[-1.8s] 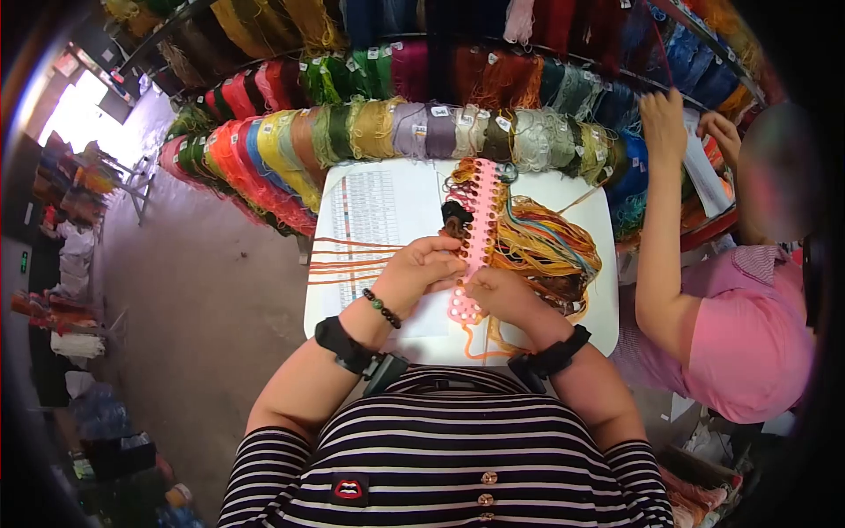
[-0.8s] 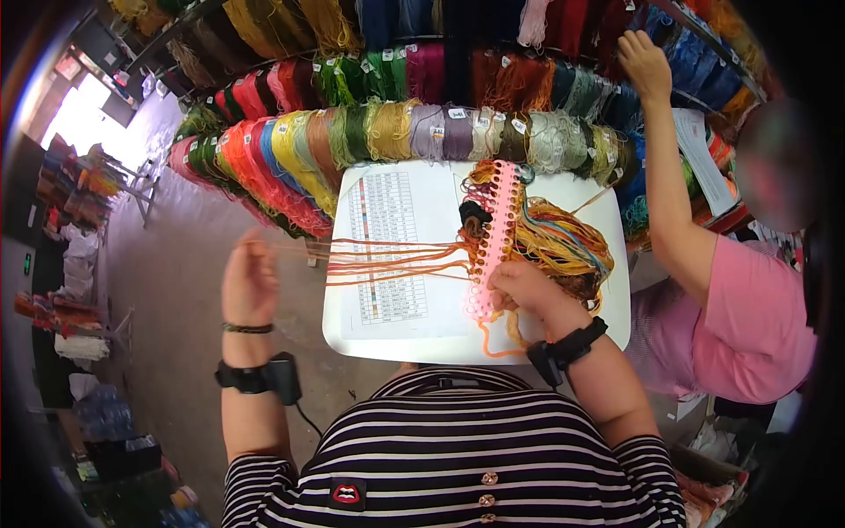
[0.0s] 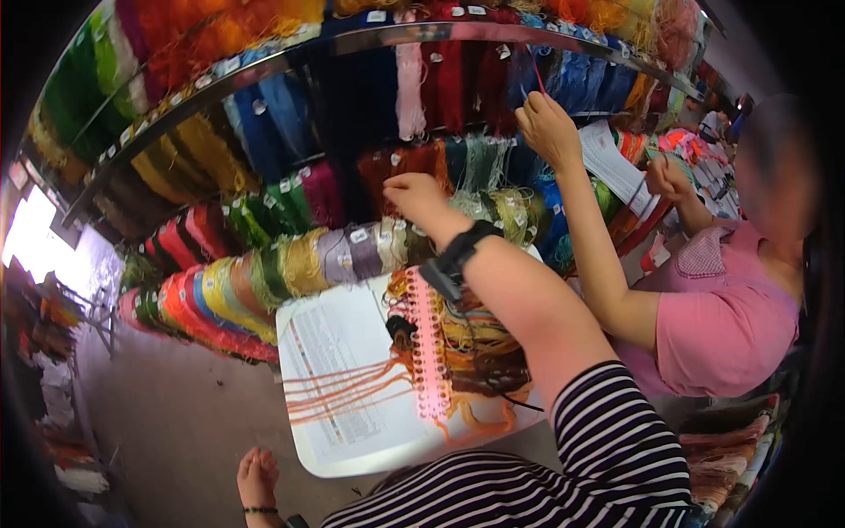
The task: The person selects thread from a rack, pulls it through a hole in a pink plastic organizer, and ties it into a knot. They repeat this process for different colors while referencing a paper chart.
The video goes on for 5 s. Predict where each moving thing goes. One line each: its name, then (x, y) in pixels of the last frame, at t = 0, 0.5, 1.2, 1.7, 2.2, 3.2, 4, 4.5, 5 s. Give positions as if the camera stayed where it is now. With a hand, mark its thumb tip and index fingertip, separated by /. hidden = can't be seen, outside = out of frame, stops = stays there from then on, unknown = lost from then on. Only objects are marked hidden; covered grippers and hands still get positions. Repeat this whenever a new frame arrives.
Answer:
rust-orange thread strand: hidden hidden (384, 193) (417, 424) (444, 421) (543, 483) (417, 396) (424, 389) (417, 382)
left hand: (256, 456)/(257, 450) (265, 485)/(273, 475) (254, 441)/(255, 434) (398, 429)/(412, 404) (391, 418)/(392, 410) (469, 458)/(470, 459) (403, 402)/(409, 400) (415, 392)/(413, 377) (409, 392)/(406, 374)
right hand: (386, 191)/(387, 186) (371, 171)/(371, 171) (402, 180)/(398, 181) (438, 463)/(432, 460) (492, 436)/(488, 424) (704, 484)/(696, 480) (434, 402)/(432, 399) (431, 386)/(431, 393) (431, 389)/(432, 390)

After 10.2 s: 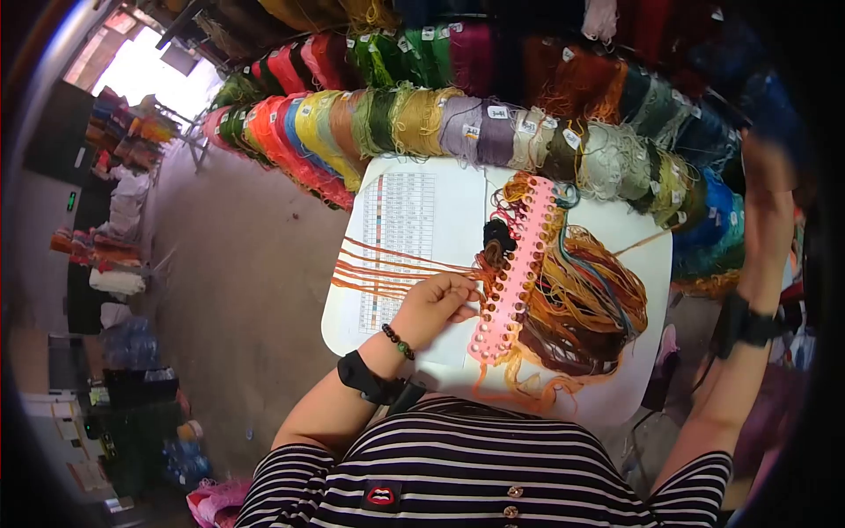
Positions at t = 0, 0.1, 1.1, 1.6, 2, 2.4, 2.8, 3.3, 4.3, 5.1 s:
gray-blue thread strand: hidden hidden (478, 332) (483, 324) (482, 320) (495, 329) (451, 315) (289, 268) hidden hidden
left hand: (463, 289)/(473, 287) (462, 290)/(473, 288) (469, 321)/(478, 310) (471, 332)/(483, 306) (469, 329)/(482, 301) (483, 337)/(499, 310) (429, 282)/(442, 278) (238, 267)/(242, 263) (360, 317)/(368, 308) (363, 314)/(372, 306)
right hand: (770, 167)/(761, 149) (785, 220)/(779, 203) (491, 337)/(486, 338) (490, 337)/(493, 343) (489, 335)/(487, 339) (500, 335)/(500, 326) (491, 336)/(492, 330) (484, 343)/(489, 334) (660, 99)/(659, 90) (667, 101)/(666, 104)

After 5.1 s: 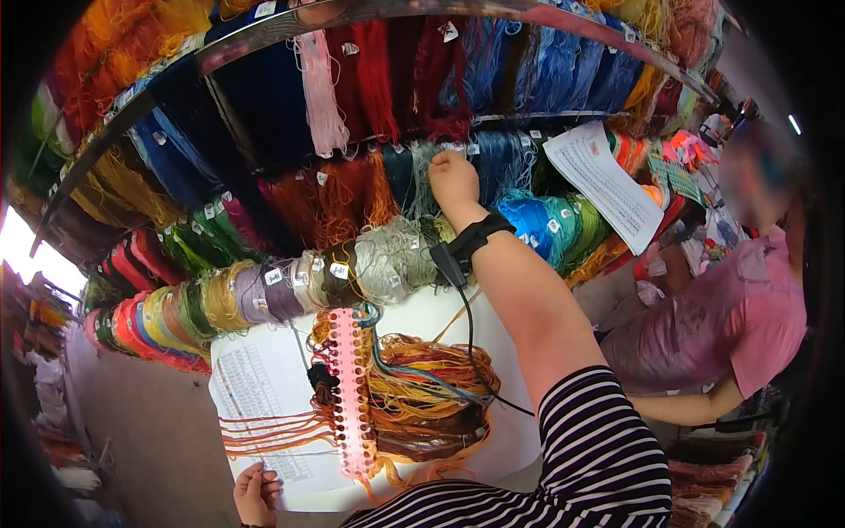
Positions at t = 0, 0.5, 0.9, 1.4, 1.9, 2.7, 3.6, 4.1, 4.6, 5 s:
pale gray-green thread strand: (432, 169) (419, 173) (424, 172) (469, 222) (596, 448) (339, 457) (342, 454) (336, 448) (341, 456) (308, 462)
left hand: (257, 474)/(262, 464) (257, 475)/(262, 465) (256, 475)/(260, 468) (225, 472)/(233, 460) (253, 456)/(264, 450) (334, 464)/(332, 446) (335, 462)/(331, 436) (332, 460)/(327, 433) (331, 467)/(332, 439) (274, 450)/(285, 444)
right hand: (432, 163)/(435, 164) (418, 163)/(422, 161) (428, 161)/(429, 160) (491, 244)/(489, 251) (644, 467)/(644, 465) (345, 460)/(352, 465) (347, 459)/(354, 463) (342, 461)/(350, 461) (352, 458)/(348, 452) (351, 454)/(352, 450)

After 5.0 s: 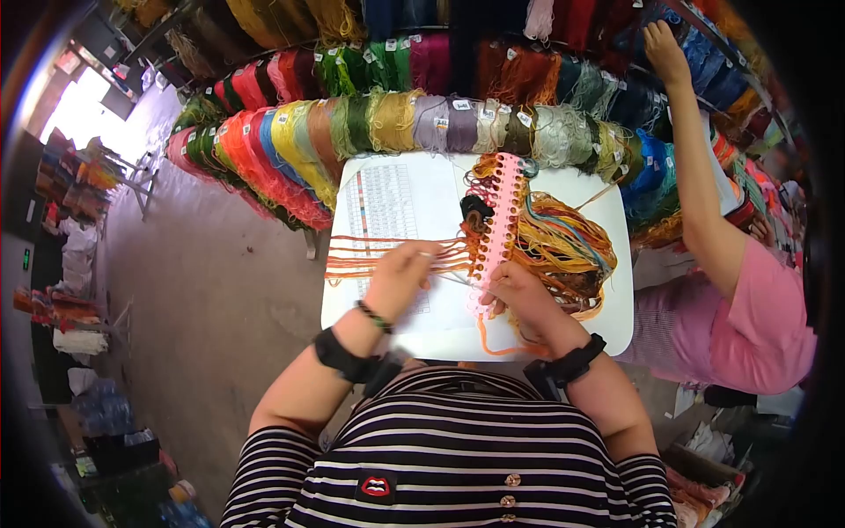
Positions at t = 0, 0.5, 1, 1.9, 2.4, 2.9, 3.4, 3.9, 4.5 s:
pink plastic thread organizer: (500, 234) (499, 234) (498, 234) (491, 220) (487, 218) (489, 217) (500, 219) stops
pale gray-green thread strand: (456, 279) (303, 314) (384, 278) hidden hidden hidden hidden hidden hidden
coral-red thread strand: hidden hidden hidden (268, 66) (266, 62) (271, 64) (266, 159) (366, 251) (608, 346)
left hand: (424, 256)/(433, 256) (240, 298)/(247, 302) (319, 249)/(330, 247) (280, 68)/(280, 69) (271, 62)/(273, 65) (271, 66)/(273, 67) (278, 193)/(281, 192) (407, 285)/(411, 282) (438, 307)/(444, 301)
right hand: (492, 285)/(491, 284) (492, 284)/(492, 283) (490, 284)/(490, 287) (483, 267)/(485, 280) (481, 263)/(482, 279) (484, 264)/(485, 280) (388, 227)/(394, 229) (425, 215)/(415, 221) (778, 354)/(777, 344)

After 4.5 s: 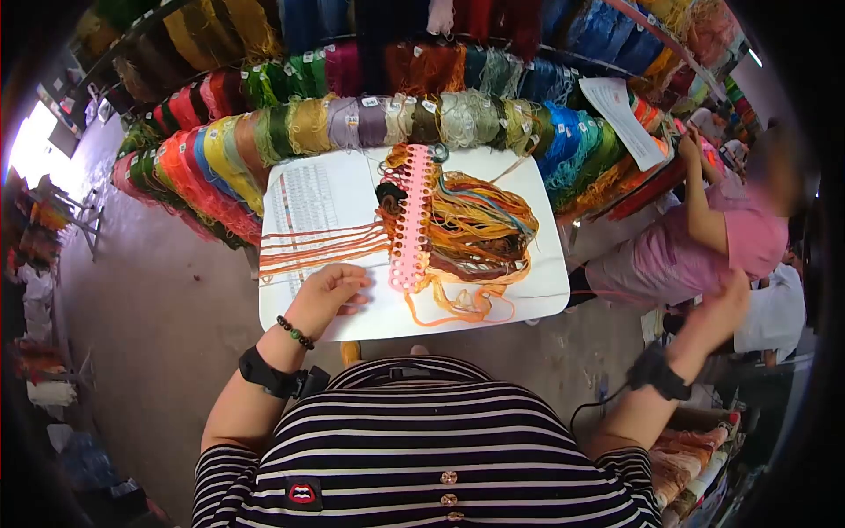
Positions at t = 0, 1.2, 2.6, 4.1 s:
coral-red thread strand: (528, 288) (391, 265) (315, 290) (346, 280)
left hand: (359, 280)/(365, 276) (381, 268)/(382, 244) (199, 316)/(203, 322) (384, 312)/(389, 304)
right hand: (729, 269)/(726, 261) (408, 269)/(408, 270) (408, 267)/(410, 262) (591, 262)/(579, 265)

